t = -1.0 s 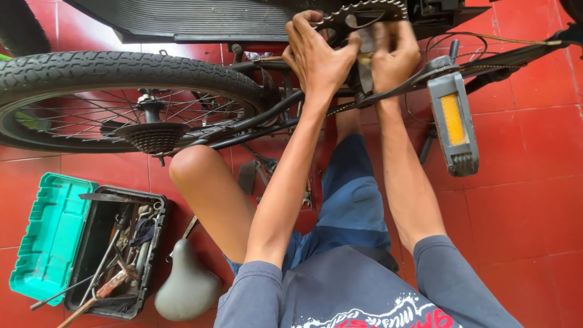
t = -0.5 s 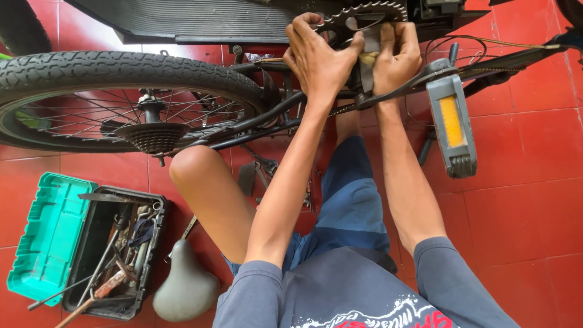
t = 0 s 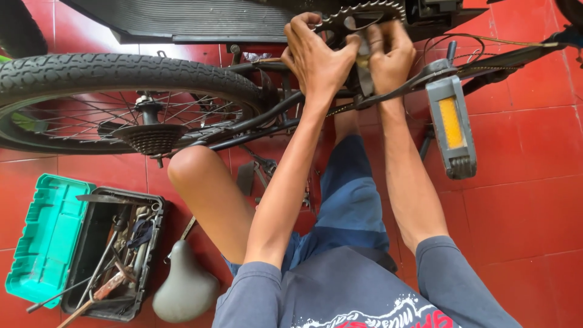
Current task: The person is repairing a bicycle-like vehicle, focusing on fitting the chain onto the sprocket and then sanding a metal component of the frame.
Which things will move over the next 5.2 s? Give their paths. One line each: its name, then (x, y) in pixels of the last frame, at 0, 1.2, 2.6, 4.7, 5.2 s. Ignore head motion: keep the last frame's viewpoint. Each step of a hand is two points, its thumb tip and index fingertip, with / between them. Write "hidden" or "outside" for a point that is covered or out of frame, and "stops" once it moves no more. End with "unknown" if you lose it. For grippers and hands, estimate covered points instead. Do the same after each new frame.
left hand: (353, 40)/(317, 24) (353, 41)/(318, 23) (352, 44)/(317, 26) (321, 41)/(317, 51) (323, 47)/(320, 35)

